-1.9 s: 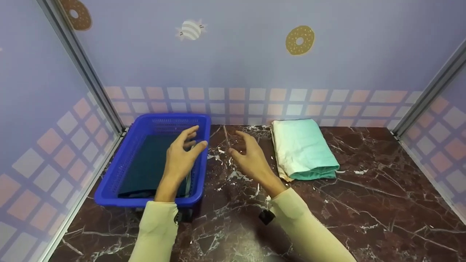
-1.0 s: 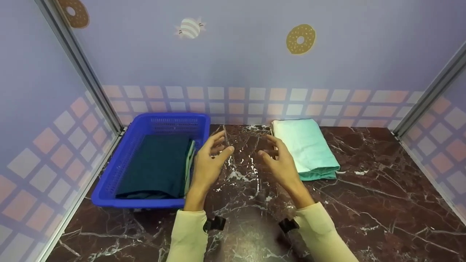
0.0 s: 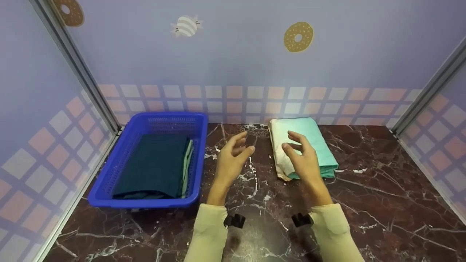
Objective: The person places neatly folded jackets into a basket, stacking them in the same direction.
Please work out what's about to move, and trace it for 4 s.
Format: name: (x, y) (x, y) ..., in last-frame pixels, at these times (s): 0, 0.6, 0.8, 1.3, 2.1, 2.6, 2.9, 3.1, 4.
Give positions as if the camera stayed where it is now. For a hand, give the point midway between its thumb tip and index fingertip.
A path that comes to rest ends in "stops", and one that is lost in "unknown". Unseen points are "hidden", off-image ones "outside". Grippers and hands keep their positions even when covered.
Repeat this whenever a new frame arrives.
folded mint and white gradient jacket: (303, 148) (303, 148) (303, 148) (303, 148) (299, 148) (295, 152) (295, 157) (293, 159) (290, 163)
left hand: (248, 137) (264, 144) (267, 144) (275, 148) (280, 156) (274, 153) (270, 154) (268, 156) (266, 157)
right hand: (283, 135) (302, 135) (311, 136) (322, 142) (322, 150) (319, 150) (318, 148) (317, 148) (308, 151)

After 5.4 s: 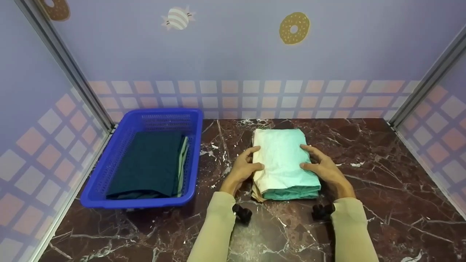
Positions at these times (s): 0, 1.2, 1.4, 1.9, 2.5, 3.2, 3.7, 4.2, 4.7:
folded mint and white gradient jacket: (284, 163) (281, 160) (280, 158) (278, 159) (270, 152) (245, 143) (215, 138) (187, 137) (165, 138)
left hand: (260, 154) (256, 148) (256, 146) (252, 147) (241, 141) (217, 131) (187, 127) (157, 123) (137, 121)
right hand: (298, 151) (295, 145) (296, 144) (293, 144) (287, 137) (266, 128) (239, 123) (210, 122) (191, 124)

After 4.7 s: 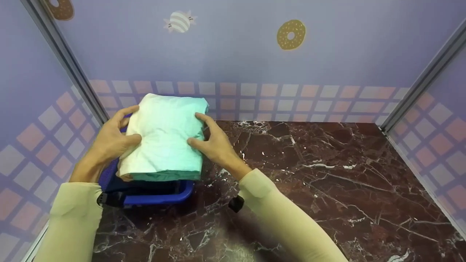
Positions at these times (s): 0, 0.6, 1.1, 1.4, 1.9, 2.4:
folded mint and white gradient jacket: (165, 137) (149, 141) (143, 147) (143, 150) (143, 155) (145, 156)
left hand: (137, 120) (121, 122) (118, 125) (117, 128) (125, 141) (130, 148)
right hand: (191, 124) (174, 129) (167, 135) (165, 139) (163, 147) (163, 154)

